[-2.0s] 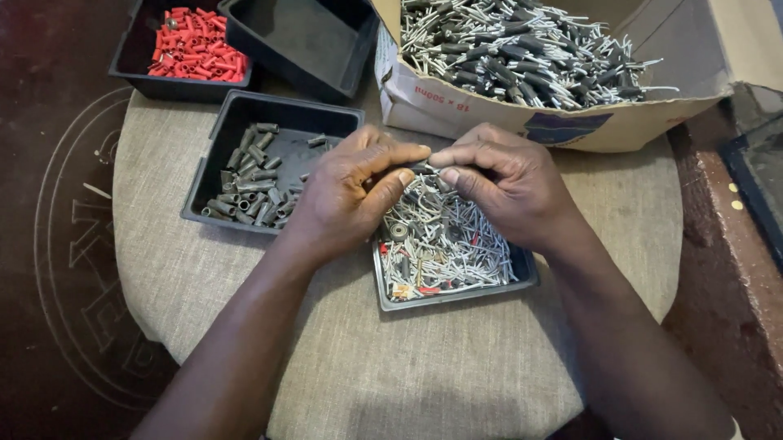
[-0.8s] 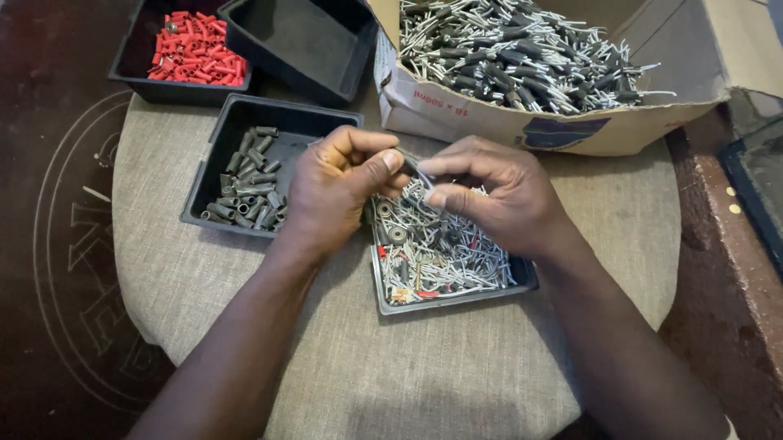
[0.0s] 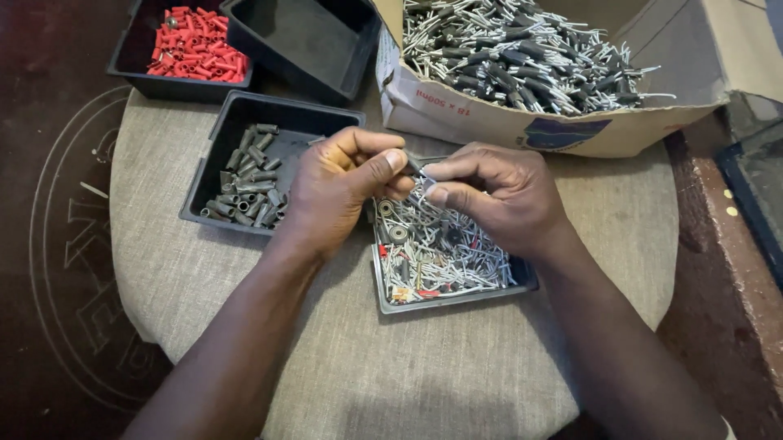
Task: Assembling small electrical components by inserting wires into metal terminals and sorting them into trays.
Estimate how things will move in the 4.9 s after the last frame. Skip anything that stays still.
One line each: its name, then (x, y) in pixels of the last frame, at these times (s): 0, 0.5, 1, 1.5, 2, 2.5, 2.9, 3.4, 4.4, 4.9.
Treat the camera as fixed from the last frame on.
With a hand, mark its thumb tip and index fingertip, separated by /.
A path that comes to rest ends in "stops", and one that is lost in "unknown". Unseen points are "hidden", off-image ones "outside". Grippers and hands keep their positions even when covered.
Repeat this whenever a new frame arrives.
short white wire: hidden hidden hidden hidden hidden hidden (461, 169) (439, 156) (432, 167) (432, 166)
left hand: (401, 157)/(404, 146) (396, 155)/(397, 143) (387, 147)/(386, 134) (391, 151)/(390, 139) (390, 151)/(390, 139) (386, 148)/(385, 135) (387, 147)/(389, 136) (394, 155)/(394, 144) (401, 156)/(400, 150) (396, 156)/(395, 145)
right hand: (430, 197)/(428, 172) (431, 200)/(435, 159) (435, 255)/(435, 254) (438, 270)/(443, 273) (430, 268)/(429, 266) (446, 201)/(443, 206) (463, 176)/(452, 157) (448, 160)/(456, 158) (440, 169)/(431, 163) (451, 162)/(433, 161)

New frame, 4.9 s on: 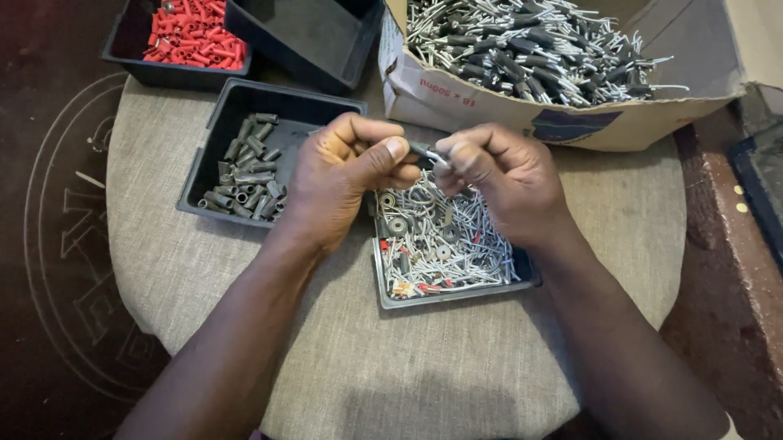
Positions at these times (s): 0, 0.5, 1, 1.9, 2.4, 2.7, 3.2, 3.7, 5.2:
dark grey sleeve with white wires: (418, 149) (405, 135) (407, 138) (406, 137) (414, 144) (415, 146) (423, 154) (432, 167) (416, 149)
short white wire: (437, 158) (425, 145) (427, 148) (426, 147) (434, 154) (436, 156) hidden hidden hidden
short white wire: hidden hidden hidden (445, 218) (459, 146) (455, 144) (446, 161) (447, 173) (437, 150)
left hand: (400, 147)/(399, 136) (389, 135)/(386, 124) (391, 137)/(388, 126) (388, 135)/(388, 126) (399, 142)/(396, 133) (400, 145)/(399, 136) (408, 152)/(409, 144) (417, 166)/(416, 154) (402, 147)/(398, 137)
right hand: (457, 154)/(438, 152) (412, 241)/(402, 228) (437, 226)/(430, 227) (457, 218)/(458, 218) (490, 146)/(490, 145) (482, 144)/(485, 140) (456, 168)/(456, 157) (454, 176)/(451, 175) (437, 236)/(427, 236)

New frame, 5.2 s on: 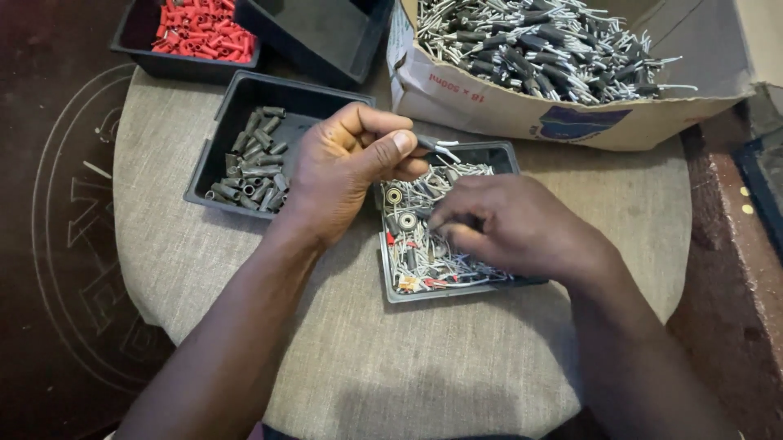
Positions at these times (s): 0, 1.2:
right hand: (445, 232)/(434, 231) (418, 245)/(408, 244)

